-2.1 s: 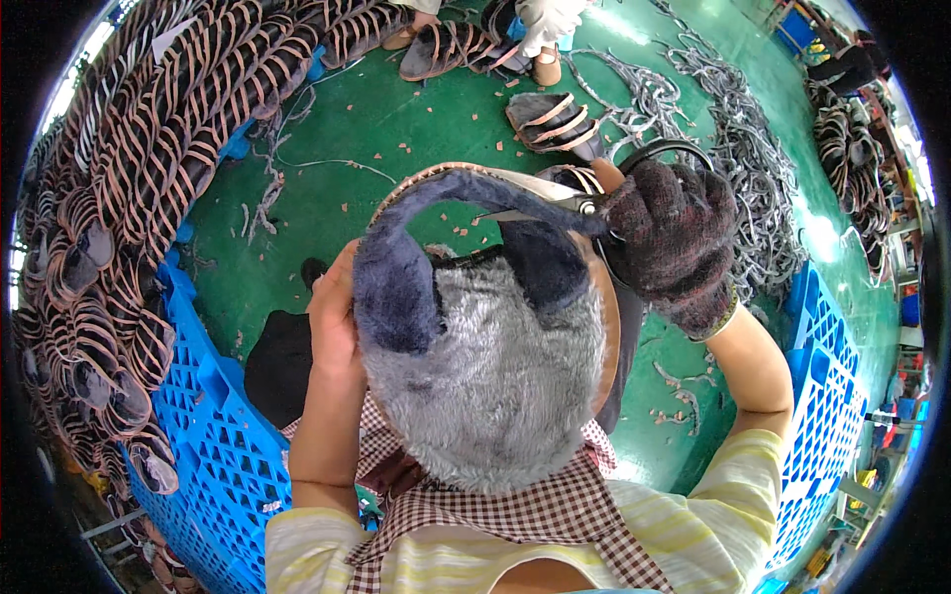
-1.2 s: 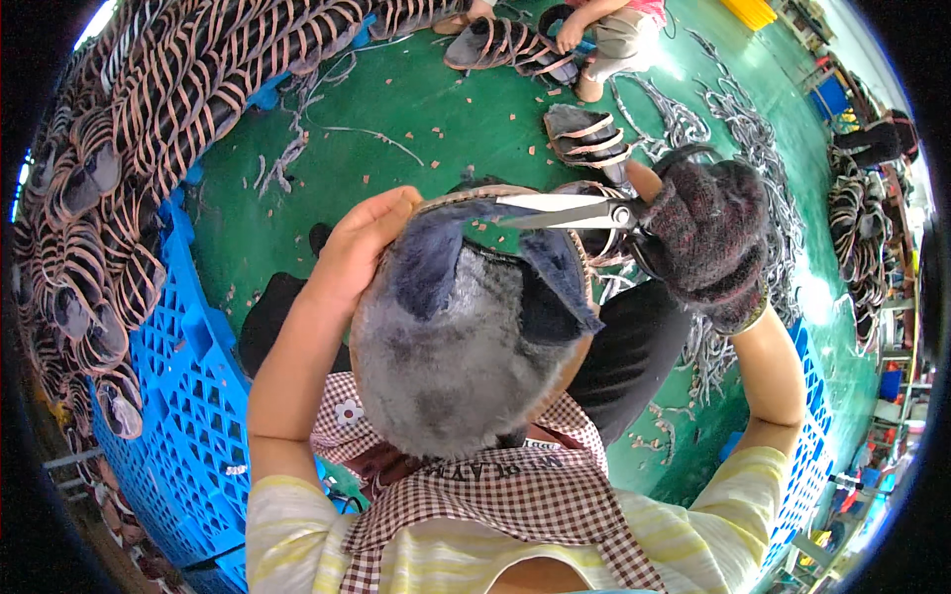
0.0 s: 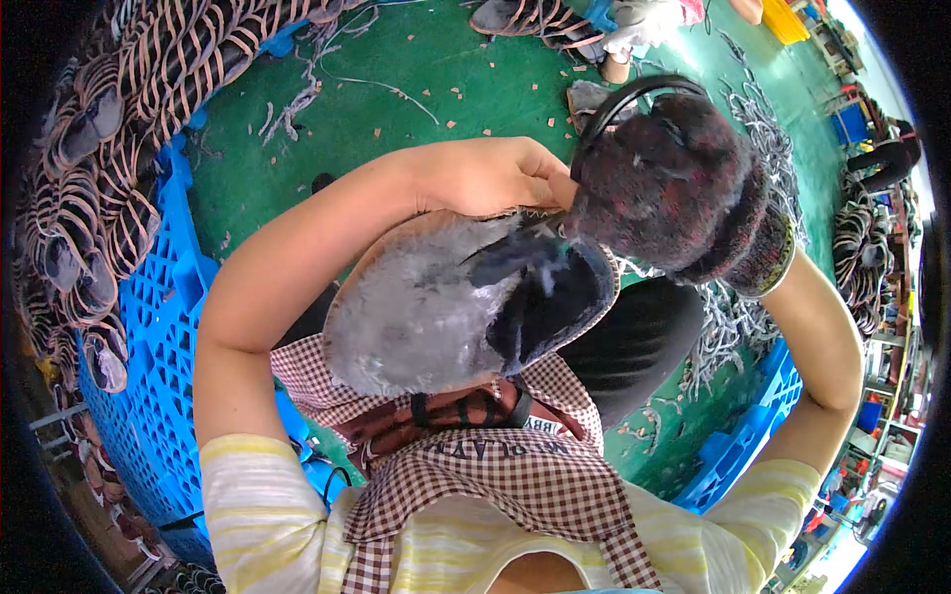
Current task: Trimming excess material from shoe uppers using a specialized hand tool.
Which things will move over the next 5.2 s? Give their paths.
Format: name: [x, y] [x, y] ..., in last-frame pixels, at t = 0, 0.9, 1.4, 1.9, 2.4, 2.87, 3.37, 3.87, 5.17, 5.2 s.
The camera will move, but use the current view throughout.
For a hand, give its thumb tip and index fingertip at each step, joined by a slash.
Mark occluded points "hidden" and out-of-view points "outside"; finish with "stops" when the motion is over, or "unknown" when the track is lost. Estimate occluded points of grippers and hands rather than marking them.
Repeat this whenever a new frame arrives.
black-handled scissors: [572, 223] [634, 132] [632, 180] [563, 260] [545, 272] [533, 274] [535, 282] [526, 284] [536, 395] [539, 393]
fur-lined black shoe upper: [468, 304] [526, 160] [483, 164] [489, 165] [485, 191] [457, 188] [458, 189] [463, 200] [486, 343] [485, 336]
left hand: [568, 202]/[546, 218] [426, 194]/[449, 187] [431, 192]/[455, 152] [464, 219]/[481, 209] [465, 207]/[472, 212] [395, 162]/[422, 148] [389, 176]/[422, 152] [450, 227]/[464, 215] [435, 309]/[446, 310] [433, 305]/[445, 305]
right hand: [611, 204]/[603, 178] [623, 161]/[630, 123] [611, 211]/[630, 171] [566, 290]/[578, 226] [546, 288]/[554, 238] [516, 290]/[534, 241] [521, 304]/[541, 246] [513, 314]/[532, 250] [556, 415]/[564, 387] [558, 412]/[565, 383]

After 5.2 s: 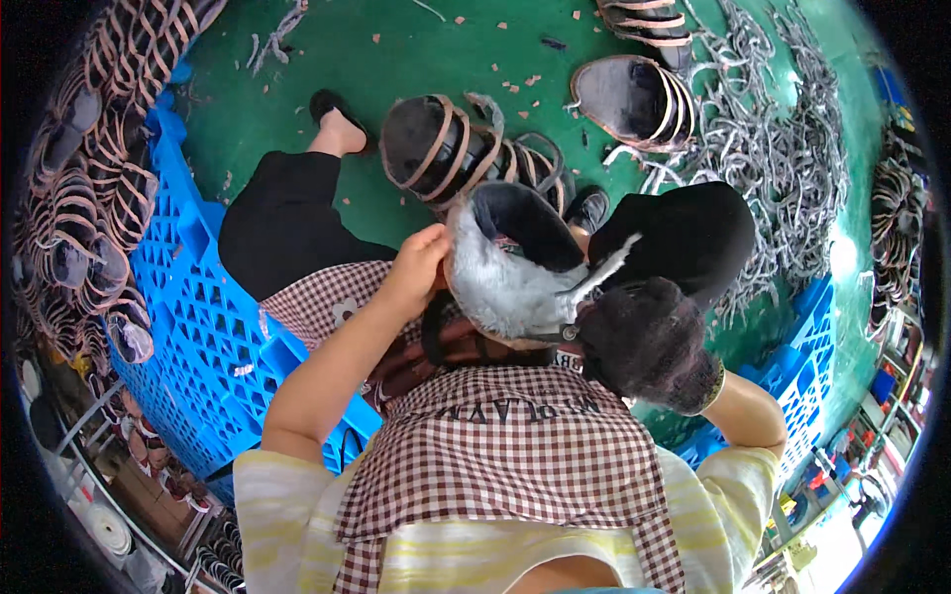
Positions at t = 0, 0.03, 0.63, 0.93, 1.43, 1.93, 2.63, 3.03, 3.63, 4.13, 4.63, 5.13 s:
black-handled scissors: [569, 331] [573, 328] [609, 243] [604, 236] [591, 209] [576, 192] [623, 178] [613, 143] [638, 78] [660, 91] [645, 43] [688, 90]
fur-lined black shoe upper: [513, 264] [512, 257] [492, 150] [499, 137] [480, 127] [468, 112] [541, 168] [535, 168] [574, 134] [561, 175] [520, 141] [413, 143]
left hand: [453, 228]/[466, 228] [450, 224]/[465, 222] [413, 146]/[443, 122] [442, 158]/[472, 147] [488, 189]/[505, 181] [513, 216]/[520, 197] [508, 259]/[532, 233] [515, 252]/[530, 235] [439, 100]/[449, 41] [471, 82]/[495, 51] [432, 72]/[429, 60] [406, 168]/[410, 175]
right hand: [590, 355]/[601, 324] [593, 352]/[602, 318] [600, 298]/[625, 230] [595, 288]/[621, 229] [592, 254]/[613, 177] [573, 248]/[596, 176] [629, 226]/[636, 144] [637, 180]/[643, 122] [622, 155]/[631, 82] [693, 107]/[683, 61] [658, 81]/[663, 54] [679, 90]/[686, 78]

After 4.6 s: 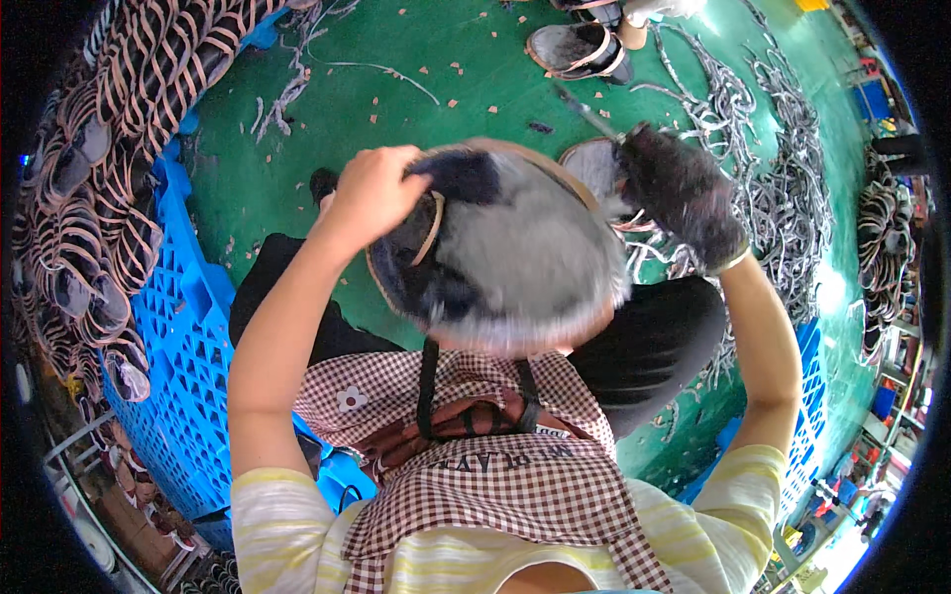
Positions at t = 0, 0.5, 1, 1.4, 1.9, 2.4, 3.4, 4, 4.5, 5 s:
black-handled scissors: [617, 140] [663, 162] [641, 152] [613, 136] [604, 299] [649, 269] [733, 282] [740, 281] [747, 262] [639, 290]
fur-lined black shoe upper: [498, 249] [403, 223] [412, 200] stops
fur-lined black shoe upper: [591, 171] [591, 171] [590, 154] [505, 148] [561, 272] [549, 322] [677, 370] [650, 347] [634, 247] [510, 202]
left hand: [417, 179]/[414, 164] [396, 248]/[400, 254] [400, 210]/[383, 205] [590, 199]/[585, 171] [555, 198]/[569, 189] [498, 416]/[530, 392] [645, 260]/[648, 257] [574, 218]/[574, 227] [549, 304]/[563, 282] [480, 253]/[495, 233]
right hand: [628, 179]/[634, 148] [655, 164]/[662, 149] [635, 156]/[640, 148] [608, 180]/[615, 134] [631, 300]/[623, 267] [667, 288]/[674, 245] [704, 312]/[718, 280] [694, 324]/[705, 270] [697, 275]/[715, 243] [618, 296]/[660, 258]

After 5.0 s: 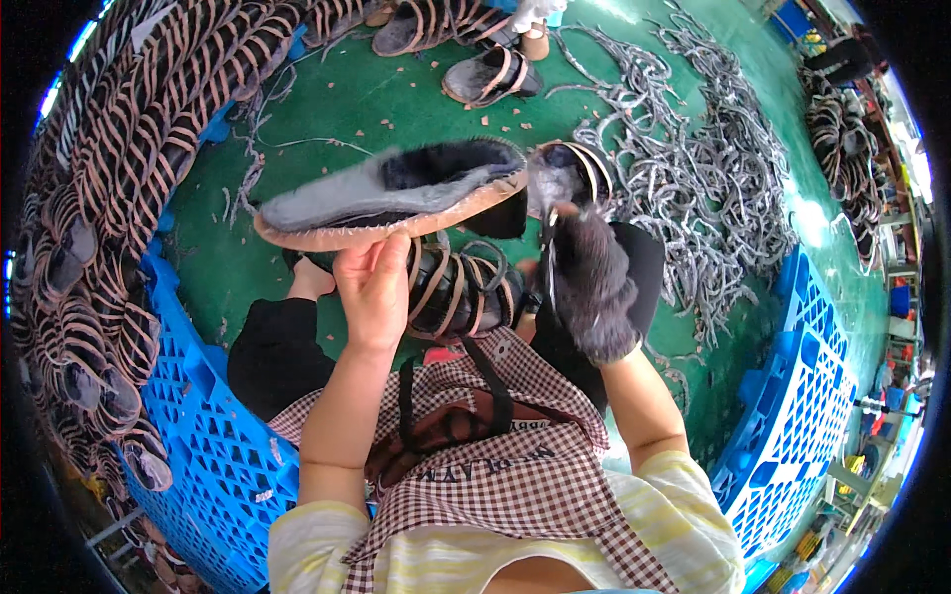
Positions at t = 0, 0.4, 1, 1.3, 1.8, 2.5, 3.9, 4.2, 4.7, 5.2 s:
black-handled scissors: [550, 245] [526, 258] [513, 283] [503, 280] [483, 287] [482, 314] [505, 343] [505, 321] [495, 311] [472, 295]
fur-lined black shoe upper: [398, 196] [342, 220] [361, 242] [353, 245] [378, 240] [389, 258] [429, 294] [388, 278] [376, 268] [351, 259]
left hand: [394, 245]/[398, 225] [370, 279]/[359, 253] [364, 280]/[371, 253] [396, 284]/[407, 264] [454, 305]/[464, 296] [333, 242]/[363, 231] [375, 283]/[391, 274] [342, 274]/[363, 256] [372, 290]/[385, 285] [415, 315]/[421, 309]
right hand: [535, 258]/[558, 210] [534, 290]/[548, 248] [538, 318]/[524, 259] [522, 313]/[517, 255] [481, 326]/[492, 260] [489, 327]/[482, 285] [515, 372]/[516, 335] [509, 366]/[512, 305] [503, 351]/[509, 300] [477, 336]/[488, 283]

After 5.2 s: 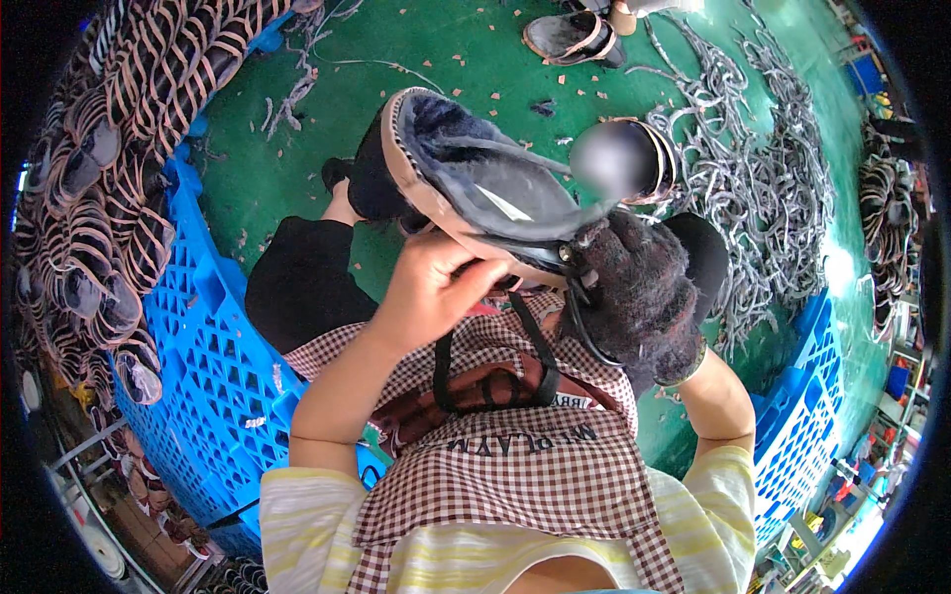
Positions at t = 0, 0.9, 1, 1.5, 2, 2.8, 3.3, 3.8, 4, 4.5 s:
black-handled scissors: [565, 254] [621, 205] [615, 217] [651, 150] [533, 207] [649, 136] [601, 146] [615, 209] [673, 242] [728, 226]
fur-lined black shoe upper: [468, 181] [530, 209] [530, 216] [543, 210] [469, 124] [411, 170] stops
fur-lined black shoe upper: [615, 159] [615, 159] [615, 159] [615, 159] [615, 159] [606, 161] [531, 153] [537, 176] [581, 198] [630, 267]
left hand: [499, 263]/[506, 257] [506, 296]/[512, 289] [509, 303]/[516, 291] [475, 308]/[485, 292] [404, 107]/[446, 98] [438, 171]/[433, 159] [557, 139]/[553, 132] [529, 153]/[542, 149] [635, 172]/[649, 183] [635, 217]/[633, 211]
right hand: [559, 299]/[586, 245] [619, 252]/[623, 199] [618, 252]/[621, 184] [635, 187]/[639, 147] [556, 207]/[544, 183] [642, 143]/[651, 137] [615, 178]/[608, 129] [618, 242]/[617, 195] [658, 235]/[688, 189] [709, 256]/[720, 219]

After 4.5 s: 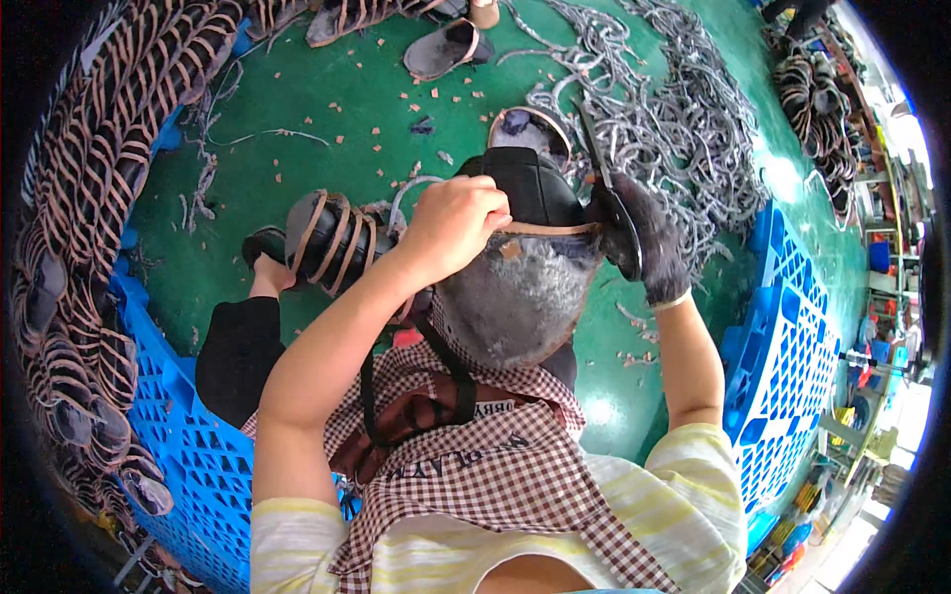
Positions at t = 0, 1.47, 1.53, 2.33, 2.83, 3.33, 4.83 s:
black-handled scissors: [605, 181] [611, 181] [618, 171] [595, 141] [502, 219] [486, 213] [427, 268]
fur-lined black shoe upper: [516, 260] [501, 251] [492, 244] [411, 140] [312, 209] [323, 217] [337, 213]
left hand: [496, 211]/[491, 206] [431, 199]/[431, 203] [427, 181]/[433, 192] [424, 227]/[429, 209] [315, 289]/[302, 248] [303, 266]/[303, 241] [296, 230]/[320, 216]
right hand: [595, 219]/[592, 178] [584, 228]/[586, 183] [584, 230]/[585, 181] [533, 172]/[555, 138] [521, 246]/[509, 188] [509, 242]/[490, 186] [430, 301]/[433, 249]

